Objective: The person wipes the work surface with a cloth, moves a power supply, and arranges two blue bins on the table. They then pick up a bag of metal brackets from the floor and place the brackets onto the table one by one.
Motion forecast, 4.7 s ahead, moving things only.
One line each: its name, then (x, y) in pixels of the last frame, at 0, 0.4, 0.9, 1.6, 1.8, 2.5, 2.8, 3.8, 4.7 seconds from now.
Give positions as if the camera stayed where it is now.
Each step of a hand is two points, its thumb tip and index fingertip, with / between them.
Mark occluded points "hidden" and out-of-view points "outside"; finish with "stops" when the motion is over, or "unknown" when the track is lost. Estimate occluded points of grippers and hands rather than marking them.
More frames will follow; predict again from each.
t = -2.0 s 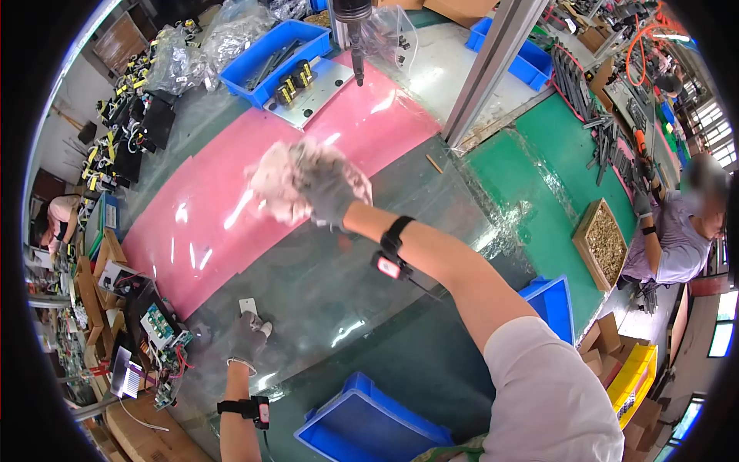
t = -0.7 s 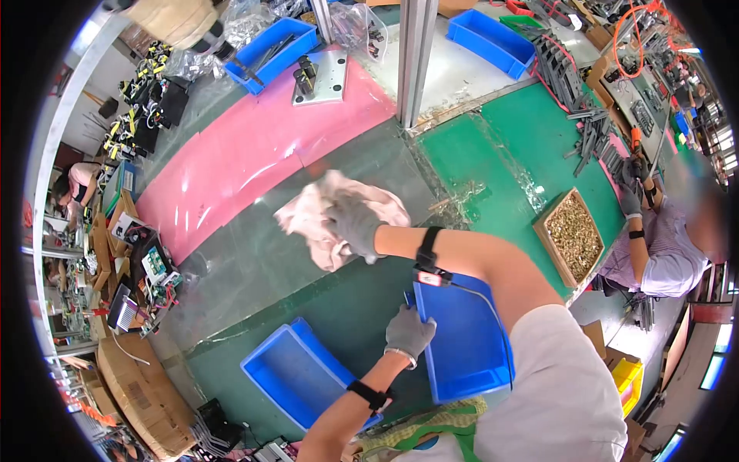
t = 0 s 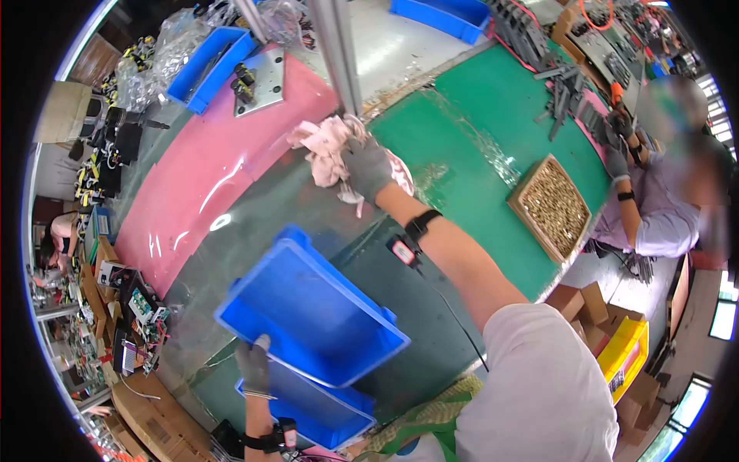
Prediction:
pink wiping cloth: (341, 156) (459, 231) (426, 224) (538, 377) (511, 417) (399, 320) (399, 320) (504, 345) (451, 397)
blue plastic bin with label: (309, 310) (284, 322) (295, 291) (353, 284) (346, 283) (336, 286) (336, 286) (352, 285) (415, 296)
metal fixture with yellow clamps: (259, 82) (259, 82) (259, 82) (259, 82) (259, 82) (259, 82) (253, 91) (236, 89) (236, 89)
left hand: (263, 336)/(262, 329) (234, 350)/(228, 328) (242, 309)/(241, 298) (301, 293)/(303, 286) (295, 291)/(296, 283) (245, 256)/(221, 239) (241, 255)/(218, 238) (325, 312)/(321, 306) outside
right hand: (354, 169)/(349, 154) (456, 254)/(464, 227) (419, 243)/(421, 220) (531, 390)/(545, 379) (519, 420)/(522, 416) (318, 130)/(320, 116) (249, 89)/(259, 97) (494, 357)/(506, 337) (465, 389)/(460, 371)

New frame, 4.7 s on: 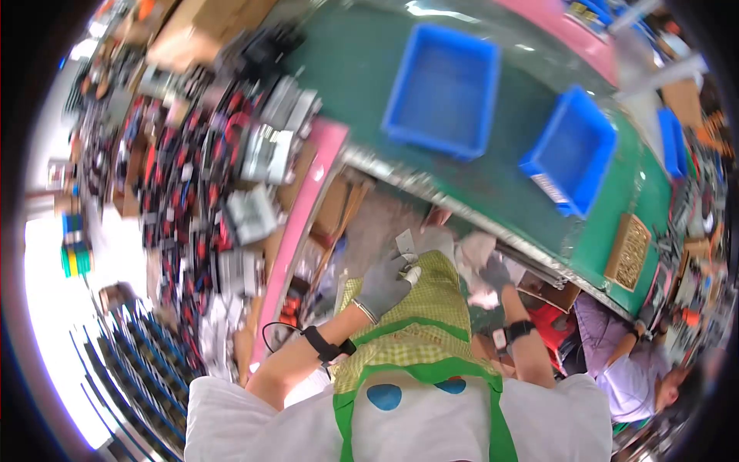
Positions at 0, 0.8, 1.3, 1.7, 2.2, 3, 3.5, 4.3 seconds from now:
pink wiping cloth: (475, 256) (372, 264) (364, 301) (321, 273) (293, 261) (307, 253) stops
flat metal bracket: (405, 243) (341, 320) (320, 318) (305, 316) (295, 334) (323, 324) (461, 235) hidden
left hand: (417, 271)/(414, 260) (346, 313)/(356, 316) (350, 306)/(353, 298) (303, 318)/(311, 315) (295, 336)/(300, 334) (321, 334)/(326, 339) (373, 311)/(377, 306) (368, 244)/(373, 244)
right hand: (477, 272)/(486, 257) (385, 270)/(387, 263) (373, 295)/(375, 276) (326, 279)/(331, 261) (296, 263)/(297, 246) (329, 326)/(329, 321) (461, 243)/(459, 229) (412, 145)/(412, 139)

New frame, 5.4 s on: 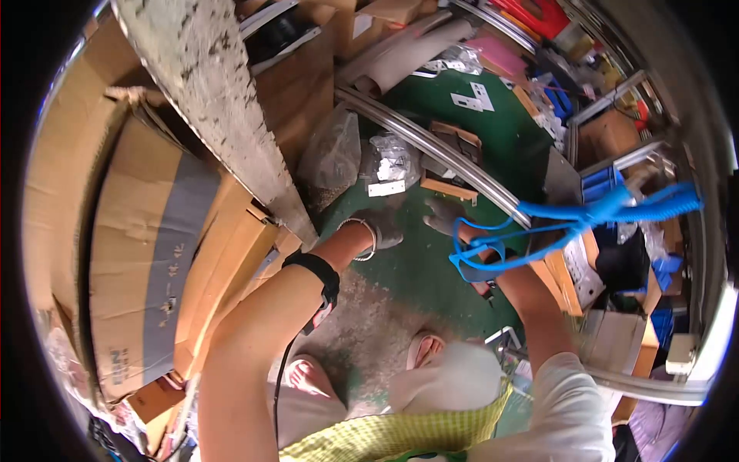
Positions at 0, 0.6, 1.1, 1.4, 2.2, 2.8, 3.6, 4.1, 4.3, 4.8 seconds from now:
clear bag of metal brackets: (393, 159) (381, 162) (376, 181) (375, 230) (378, 275) (377, 281) stops
bunch of flat metal brackets: hidden hidden hidden hidden (329, 255) (329, 255) (344, 258) (337, 264) stops
left hand: (398, 235)/(389, 229) (371, 255)/(364, 257) (383, 213)/(384, 223) (373, 245)/(374, 250) (362, 310)/(358, 305) (363, 303)/(361, 304) (335, 255)/(345, 237) (329, 267)/(327, 245) (327, 268)/(324, 250) (332, 273)/(319, 260)
right hand: (425, 221)/(425, 202) (396, 164)/(390, 153) (403, 211)/(389, 204) (395, 274)/(393, 271) (356, 157)/(355, 144) (380, 238)/(373, 221) (375, 244)/(377, 230) (369, 226)/(375, 219) (360, 225)/(363, 210) (354, 234)/(352, 218)

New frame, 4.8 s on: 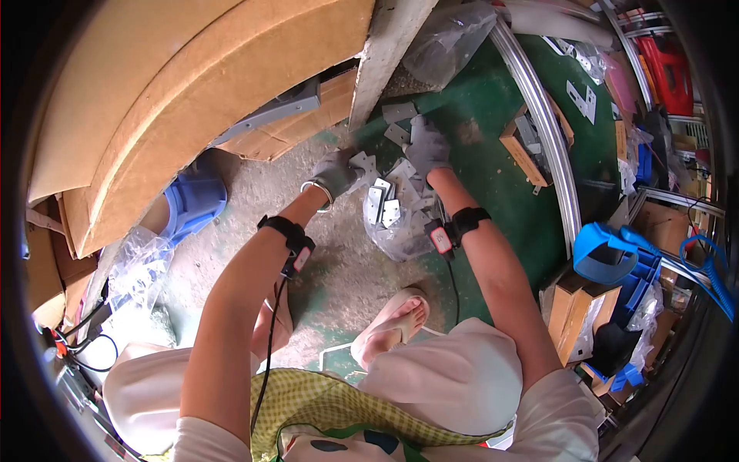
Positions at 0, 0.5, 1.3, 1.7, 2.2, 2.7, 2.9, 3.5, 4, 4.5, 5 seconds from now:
clear bag of metal brackets: (401, 214) (401, 214) (401, 214) (401, 214) (401, 214) (401, 214) (401, 214) (418, 207) (419, 207) (420, 223) (411, 232)
bunch of flat metal brackets: (363, 167) (356, 182) (347, 202) (348, 204) (332, 200) (325, 210) (321, 219) (330, 220) (331, 219) (387, 189) hidden
left hand: (359, 172)/(352, 150) (355, 174)/(356, 162) (347, 192)/(353, 184) (347, 193)/(353, 187) (328, 190)/(335, 184) (324, 203)/(328, 193) (310, 208)/(322, 202) (328, 213)/(336, 207) (329, 211)/(340, 204) (391, 195)/(398, 188) (396, 228)/(392, 220)
right hand: (408, 143)/(416, 124) (397, 148)/(397, 137) (415, 124)/(417, 110) (398, 123)/(406, 108) (398, 133)/(406, 124) (356, 172)/(361, 157) (354, 173)/(356, 162) (371, 255)/(380, 224) (418, 247)/(417, 235) (419, 253)/(416, 244) (394, 149)/(399, 130)

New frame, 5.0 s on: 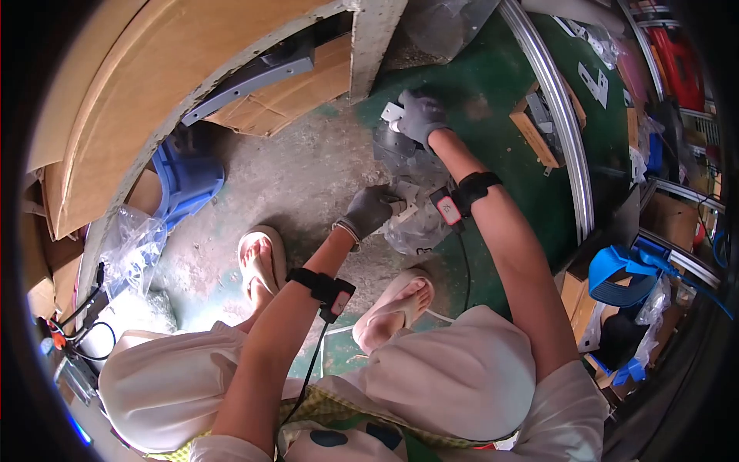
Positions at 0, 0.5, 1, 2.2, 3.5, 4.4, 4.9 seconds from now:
clear bag of metal brackets: (416, 210) (416, 210) (418, 207) (425, 218) (416, 225) (415, 227) (421, 221)
left hand: (400, 205)/(395, 197) (369, 221)/(376, 209) (403, 227)/(397, 219) (410, 267)/(412, 253) (402, 274)/(402, 261) (396, 275)/(397, 263) (409, 286)/(407, 275)
right hand: (398, 122)/(404, 103) (376, 151)/(380, 137) (379, 154)/(391, 122) (376, 192)/(384, 166) (418, 224)/(423, 204) (366, 173)/(373, 161) (367, 229)/(364, 219)

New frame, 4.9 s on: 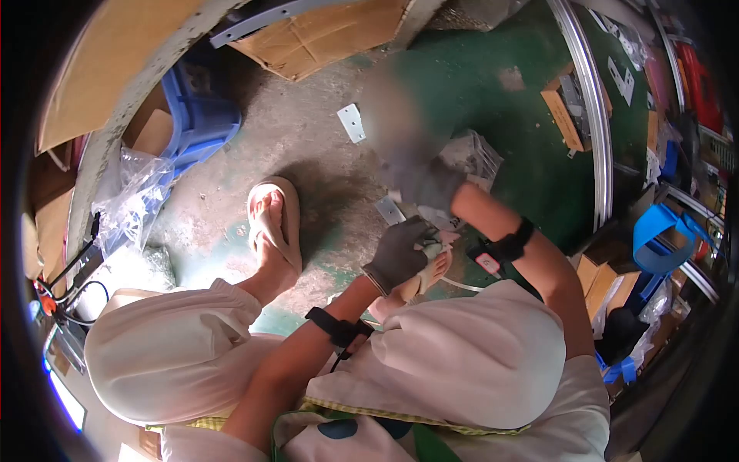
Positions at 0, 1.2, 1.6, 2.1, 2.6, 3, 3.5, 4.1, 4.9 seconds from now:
clear bag of metal brackets: (456, 179) (452, 180) (436, 196) (447, 197) (462, 183) (478, 182) hidden hidden hidden
bunch of flat metal brackets: hidden hidden hidden hidden (424, 225) (432, 184) hidden hidden hidden
left hand: (436, 248)/(435, 236) (435, 247)/(435, 235) (438, 245)/(435, 233) (426, 229)/(424, 219) (431, 210)/(434, 202) (427, 178)/(438, 172) unknown
right hand: (396, 184)/(393, 173) (378, 181)/(370, 168) (370, 118)/(357, 97) (460, 166)/(469, 147) (497, 171)/(491, 169) (511, 205)/(509, 180) unknown

